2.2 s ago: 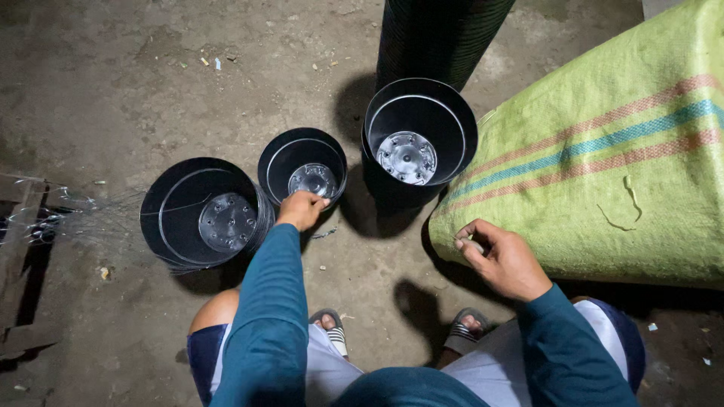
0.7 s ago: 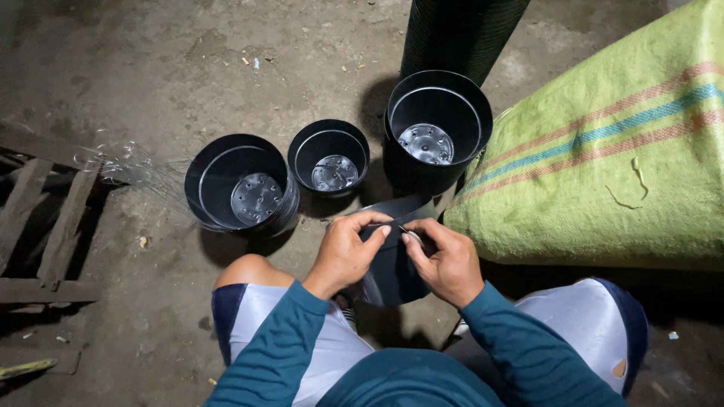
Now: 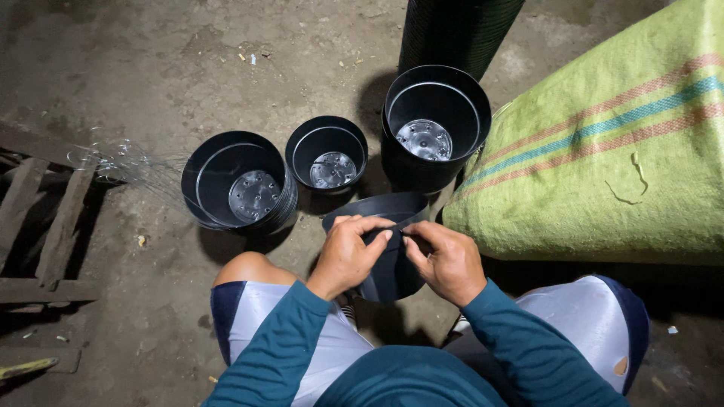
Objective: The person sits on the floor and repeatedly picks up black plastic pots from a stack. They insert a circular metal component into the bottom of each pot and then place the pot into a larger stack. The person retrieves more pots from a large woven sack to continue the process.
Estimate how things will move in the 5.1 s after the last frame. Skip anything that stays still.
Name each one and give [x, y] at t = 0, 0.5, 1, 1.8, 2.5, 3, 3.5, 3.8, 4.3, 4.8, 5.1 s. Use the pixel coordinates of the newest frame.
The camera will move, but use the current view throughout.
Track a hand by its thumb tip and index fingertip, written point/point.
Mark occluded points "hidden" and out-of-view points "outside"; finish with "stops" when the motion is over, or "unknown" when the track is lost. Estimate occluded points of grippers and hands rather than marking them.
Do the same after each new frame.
black plastic pot: [382, 244] [376, 225] [385, 238] [396, 207] [382, 242] [376, 243] [364, 235] [361, 239] [390, 254] [388, 232] [453, 253]
small metal punch tool: [408, 235] [409, 237] [448, 253] [481, 211] [453, 224] [399, 252] [400, 255] [401, 262] [448, 271] [467, 222] [495, 192]
left hand: [388, 236]/[390, 228] [397, 245]/[396, 236] [402, 249]/[398, 240] [403, 286]/[398, 274] [382, 247]/[384, 239] [383, 250]/[383, 240] [387, 260]/[390, 248] [391, 266]/[393, 254] [405, 282]/[411, 268] [428, 297]/[436, 268] [413, 328]/[420, 293]
right hand: [405, 242]/[408, 230] [408, 249]/[415, 239] [448, 260]/[440, 250] [465, 222]/[466, 202] [447, 225]/[448, 213] [398, 257]/[399, 244] [396, 262]/[402, 255] [393, 264]/[403, 256] [445, 278]/[441, 271] [449, 229]/[457, 224] [482, 200]/[483, 197]

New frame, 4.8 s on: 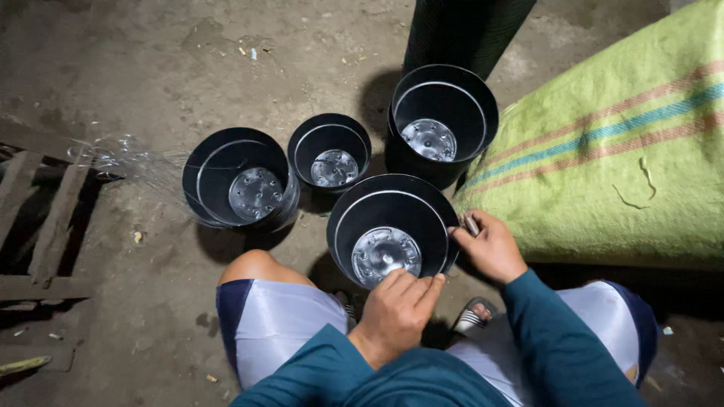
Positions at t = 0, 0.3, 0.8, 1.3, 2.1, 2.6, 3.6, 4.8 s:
black plastic pot: [391, 234] [455, 257] [452, 257] [383, 246] [379, 257] [366, 248] [458, 90] [447, 113]
small metal punch tool: [471, 225] [499, 195] [491, 191] [416, 253] [407, 256] [412, 263] [493, 232] [455, 236]
left hand: [433, 301]/[442, 271] [420, 333]/[427, 297] [416, 324]/[427, 315] [386, 252]/[386, 244] [389, 256]/[389, 247] [396, 268]/[401, 258] [450, 129]/[451, 107] [349, 152]/[346, 151]
right hand: [452, 232]/[460, 226] [487, 203]/[486, 199] [476, 196]/[470, 195] [411, 256]/[412, 245] [405, 261]/[407, 250] [401, 266]/[410, 258] [485, 238]/[486, 231] [454, 242]/[457, 234]

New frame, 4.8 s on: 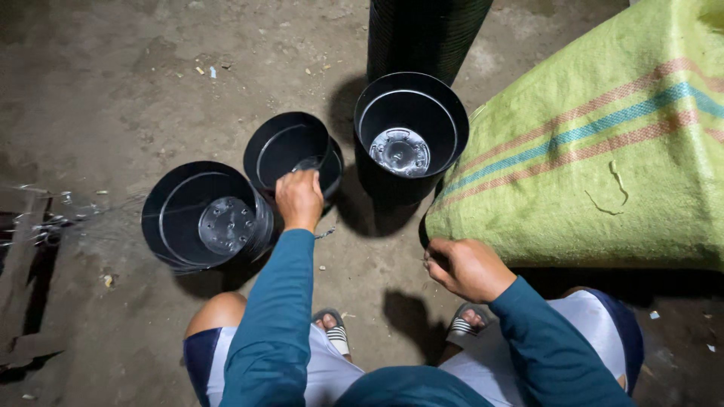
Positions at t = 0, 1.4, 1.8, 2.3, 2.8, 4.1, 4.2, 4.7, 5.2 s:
black plastic pot: [329, 172] [344, 253] [348, 251] [339, 216] [404, 248] [354, 270] [353, 270] [342, 258] [355, 263]
small metal punch tool: [430, 259] [382, 270] [387, 275] [406, 257] [491, 221] [383, 287] [381, 286] [384, 285] [400, 294]
left hand: [317, 175]/[314, 175] [368, 279]/[368, 266] [371, 288]/[371, 274] [383, 298]/[387, 276] [352, 332]/[363, 320] [362, 287]/[363, 276] [363, 287]/[363, 276] [374, 299]/[376, 285] [378, 314]/[383, 299]
right hand: [429, 266]/[432, 257] [380, 278]/[385, 268] [384, 286]/[388, 275] [408, 254]/[413, 253] [473, 237]/[470, 224] [377, 292]/[380, 281] [377, 292]/[380, 282] [381, 292]/[387, 282] [402, 307]/[405, 294]

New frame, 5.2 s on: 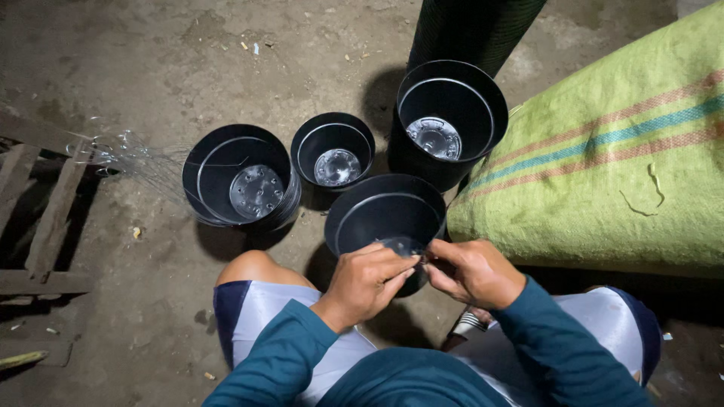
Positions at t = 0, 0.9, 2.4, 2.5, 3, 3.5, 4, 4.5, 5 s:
black plastic pot: [385, 228] [462, 255] [375, 239] [375, 239] [358, 237] [392, 210] [475, 77] [456, 104] [456, 104]
small metal punch tool: [428, 259] [502, 183] [409, 251] [409, 251] [407, 251] [514, 220] [474, 236] [462, 243] [456, 252]
left hand: [408, 273]/[414, 259] [428, 330]/[438, 301] [390, 250]/[391, 241] [390, 250]/[391, 241] [397, 257]/[398, 245] [402, 236]/[407, 217] [462, 114]/[463, 88] [363, 182]/[357, 180] [355, 177]/[351, 176]
right hand: [429, 271]/[433, 260] [486, 195]/[489, 195] [405, 256]/[407, 245] [406, 256]/[407, 245] [401, 256]/[409, 247] [513, 224]/[503, 215] [472, 241]/[476, 230] [459, 247]/[466, 240] [452, 255]/[458, 245]

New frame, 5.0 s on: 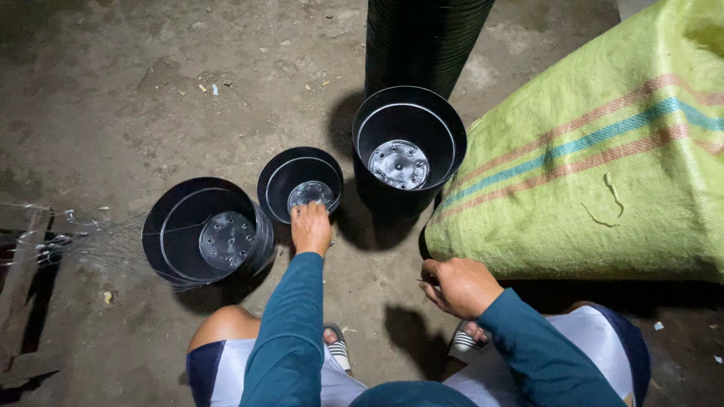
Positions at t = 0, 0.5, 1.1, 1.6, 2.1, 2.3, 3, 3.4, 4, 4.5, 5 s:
black plastic pot: [300, 187] [303, 165] [306, 173] [363, 255] [353, 281] [348, 276] [349, 249] [336, 246] [414, 260] [371, 276] [356, 284]
small metal punch tool: [429, 284] hidden hidden [422, 256] [381, 275] [381, 275] [398, 280] [450, 241] [501, 219] [418, 252] [381, 289]
left hand: [325, 212]/[321, 211] [295, 157]/[289, 156] [264, 165]/[258, 170] [352, 253]/[350, 245] [362, 275]/[360, 264] [363, 278]/[362, 267] [368, 287]/[367, 279] [372, 283]/[370, 277] [369, 343]/[377, 332] [368, 290]/[366, 279] [364, 292]/[366, 280]
right hand: [425, 288]/[430, 276] [626, 261]/[616, 257] unknown

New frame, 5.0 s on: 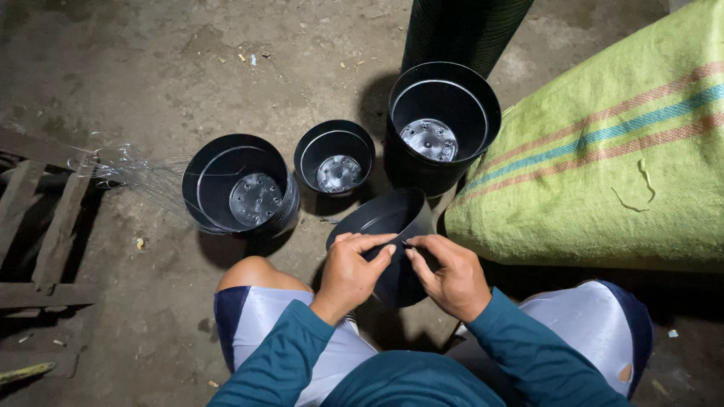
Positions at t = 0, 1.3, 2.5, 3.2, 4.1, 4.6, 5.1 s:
black plastic pot: [387, 242] [388, 250] [455, 249] [390, 257] [378, 247] [371, 238] [394, 163]
small metal punch tool: [411, 248] [429, 262] [508, 181] [446, 217] [407, 255] [407, 256] [526, 217]
left hand: [393, 251]/[395, 241] [412, 276]/[416, 263] [415, 319]/[429, 308] [394, 250]/[393, 242] [391, 255]/[393, 247] [397, 266]/[401, 250] [411, 232]/[417, 218]
right hand: [410, 254]/[412, 242] [429, 274]/[432, 264] [489, 199]/[495, 199] [447, 225]/[449, 214] [403, 265]/[405, 252] [402, 263]/[412, 255] [518, 225]/[513, 219]

